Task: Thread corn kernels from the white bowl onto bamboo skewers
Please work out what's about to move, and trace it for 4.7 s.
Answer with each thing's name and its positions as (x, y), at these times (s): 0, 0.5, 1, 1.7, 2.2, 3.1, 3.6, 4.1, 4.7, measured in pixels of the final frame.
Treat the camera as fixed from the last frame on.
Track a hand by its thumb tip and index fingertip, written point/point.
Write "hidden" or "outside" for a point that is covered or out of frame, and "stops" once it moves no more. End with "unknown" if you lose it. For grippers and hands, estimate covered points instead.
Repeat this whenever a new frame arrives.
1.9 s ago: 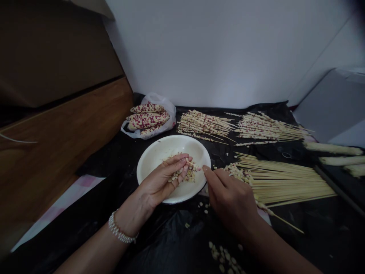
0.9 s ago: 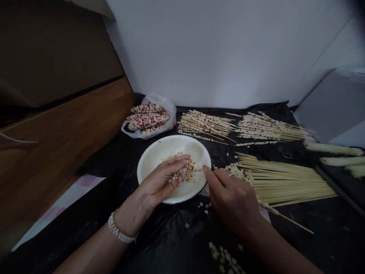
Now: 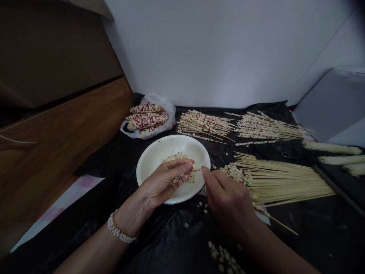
handful of corn kernels: (177, 178) (177, 170) (174, 172) (175, 174) (176, 176) (176, 175) (176, 176) stops
left hand: (192, 167)/(192, 161) (186, 175)/(190, 154) (182, 160)/(186, 154) (185, 162)/(187, 155) (188, 166)/(190, 156) (187, 164)/(188, 156) (188, 164)/(188, 157) (187, 163)/(188, 158) (190, 165)/(191, 161)

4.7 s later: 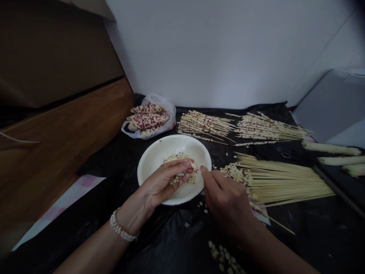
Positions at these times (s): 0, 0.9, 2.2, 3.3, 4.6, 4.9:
bamboo skewer with corn kernels: (242, 197) (230, 175) (226, 180) (228, 192) (226, 198) (226, 198)
handful of corn kernels: (179, 177) (164, 165) (174, 171) hidden hidden hidden
left hand: (190, 165)/(191, 160) (168, 151)/(168, 145) (180, 157)/(180, 150) (175, 161)/(180, 154) unknown
right hand: (208, 180)/(201, 167) (228, 179)/(243, 193) (216, 174)/(214, 163) (201, 184)/(207, 202) (195, 186)/(195, 193) (196, 186)/(196, 194)

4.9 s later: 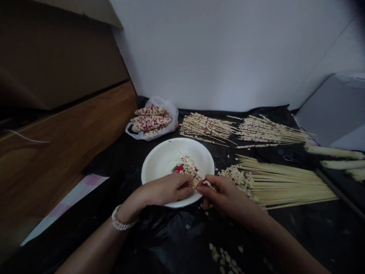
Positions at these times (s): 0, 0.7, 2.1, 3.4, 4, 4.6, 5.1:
bamboo skewer with corn kernels: (227, 199) (237, 195) (241, 191) (241, 190) (241, 189) (241, 190) (240, 193)
handful of corn kernels: hidden (172, 166) (181, 168) (177, 170) (177, 171) stops
left hand: (196, 188)/(192, 193) (171, 155)/(183, 152) (181, 160)/(190, 154) (182, 161)/(183, 154) (184, 164)/(183, 156) (186, 163)/(186, 153) (186, 163)/(188, 157)
right hand: (198, 187)/(198, 195) (210, 171)/(206, 170) (215, 178)/(206, 167) (218, 180)/(204, 164) (215, 181)/(203, 166) stops

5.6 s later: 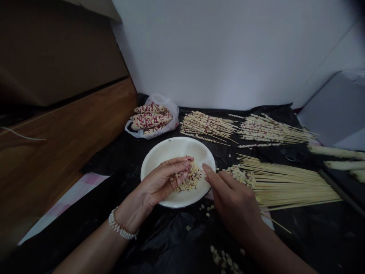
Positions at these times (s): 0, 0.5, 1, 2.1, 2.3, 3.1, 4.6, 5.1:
handful of corn kernels: (180, 174) (180, 175) (184, 179) (181, 166) (178, 168) (178, 170) (177, 170) (180, 168)
left hand: (189, 165)/(190, 159) (189, 164)/(191, 159) (195, 173)/(197, 168) (183, 163)/(187, 154) (181, 160)/(184, 155) (184, 161)/(185, 153) (182, 163)/(181, 152) (180, 163)/(184, 153)

